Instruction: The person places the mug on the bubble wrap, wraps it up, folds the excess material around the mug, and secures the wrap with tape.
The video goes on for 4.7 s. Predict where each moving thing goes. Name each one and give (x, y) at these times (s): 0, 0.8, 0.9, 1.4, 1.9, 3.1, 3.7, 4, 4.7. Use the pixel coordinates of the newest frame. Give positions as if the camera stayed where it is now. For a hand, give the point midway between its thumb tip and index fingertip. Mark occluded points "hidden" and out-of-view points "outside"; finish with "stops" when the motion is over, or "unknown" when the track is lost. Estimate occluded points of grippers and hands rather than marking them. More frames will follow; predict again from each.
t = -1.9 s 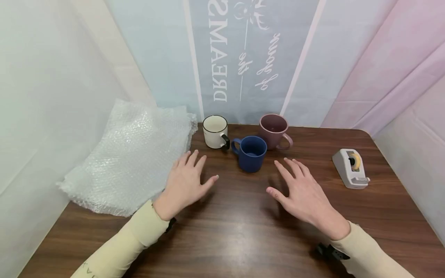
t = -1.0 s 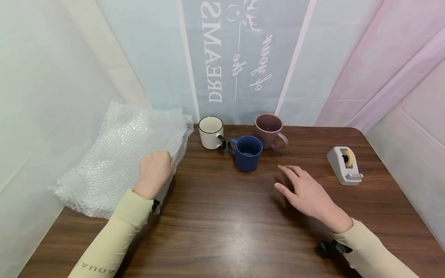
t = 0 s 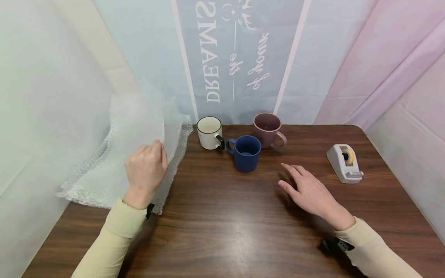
clear bubble wrap sheet: (133, 143) (155, 129) (164, 131) (192, 137) (222, 149) (232, 158) (247, 192) (250, 194) (255, 201)
left hand: (161, 147) (182, 151) (188, 156) (211, 179) (227, 206) (212, 192) (202, 197) (203, 201) (207, 209)
right hand: (285, 173) (285, 172) (286, 172) (290, 167) (305, 153) (310, 190) (320, 216) (323, 229) (299, 197)

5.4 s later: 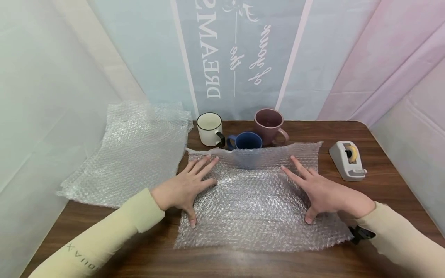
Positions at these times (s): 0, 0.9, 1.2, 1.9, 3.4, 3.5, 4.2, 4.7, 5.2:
blue mug: (248, 148) (248, 148) (248, 148) (248, 147) (258, 147) (259, 153) (259, 181) stops
right hand: (297, 195) (293, 188) (286, 171) (244, 139) (254, 143) (256, 151) (254, 182) (252, 183) (257, 180)

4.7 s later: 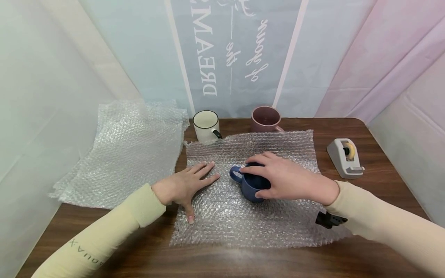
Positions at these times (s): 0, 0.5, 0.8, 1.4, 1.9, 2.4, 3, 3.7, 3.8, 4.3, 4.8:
left hand: (210, 200) (203, 180) (193, 157) (194, 153) (205, 153) (223, 158) (236, 160) (254, 177) (254, 179) (247, 181) (247, 182)
right hand: (250, 184) (256, 180) (270, 179) (283, 203) (280, 203) (282, 213) (280, 210) (279, 209) (278, 209) (282, 206) (308, 206)

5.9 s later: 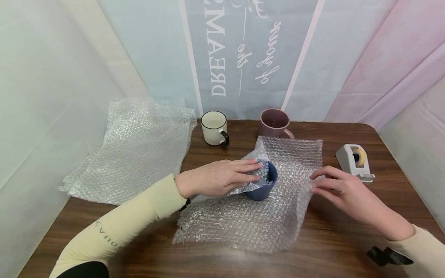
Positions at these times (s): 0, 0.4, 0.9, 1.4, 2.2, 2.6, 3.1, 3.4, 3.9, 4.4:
clear bubble wrap sheet: (257, 201) (253, 194) (251, 191) (250, 190) (250, 190) (250, 190) (251, 189) (253, 186) (264, 175) (265, 176)
left hand: (255, 182) (256, 176) (260, 168) (255, 158) (229, 185) (203, 201) (198, 203) (202, 204) (228, 173) (247, 156)
right hand: (318, 192) (299, 179) (290, 169) (274, 188) (272, 191) (271, 190) (271, 192) (270, 192) (267, 195) (262, 198)

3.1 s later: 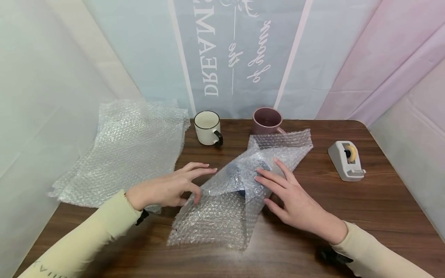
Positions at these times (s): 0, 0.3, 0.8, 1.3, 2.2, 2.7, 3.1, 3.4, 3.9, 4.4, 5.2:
clear bubble wrap sheet: (244, 188) (247, 186) (257, 174) (258, 175) (257, 175) (257, 175) (257, 177) (260, 178) (260, 178) (262, 178) (257, 178)
left hand: (192, 205) (196, 205) (221, 173) (240, 156) (249, 150) (246, 169) (251, 177) stops
right hand: (264, 190) (263, 191) (260, 194) (255, 197) (262, 190) (264, 190) (266, 190) (272, 188) (296, 201) (302, 173) (282, 173)

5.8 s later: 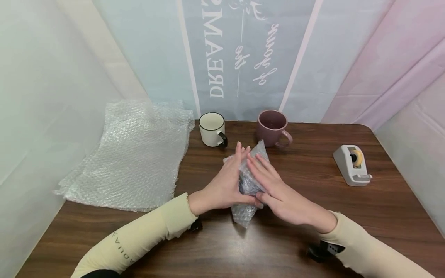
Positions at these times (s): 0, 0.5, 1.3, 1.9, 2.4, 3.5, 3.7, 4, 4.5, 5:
clear bubble wrap sheet: (251, 181) (250, 180) (258, 180) (261, 180) stops
strip of clear tape: hidden hidden hidden hidden hidden hidden hidden (361, 168) (372, 170) (366, 180)
left hand: (254, 175) (244, 164) (261, 173) (265, 177) (267, 184) stops
right hand: (257, 178) (249, 178) (255, 189) (264, 187) (283, 183) (365, 164) (366, 167) (368, 170) (385, 177) (374, 186)

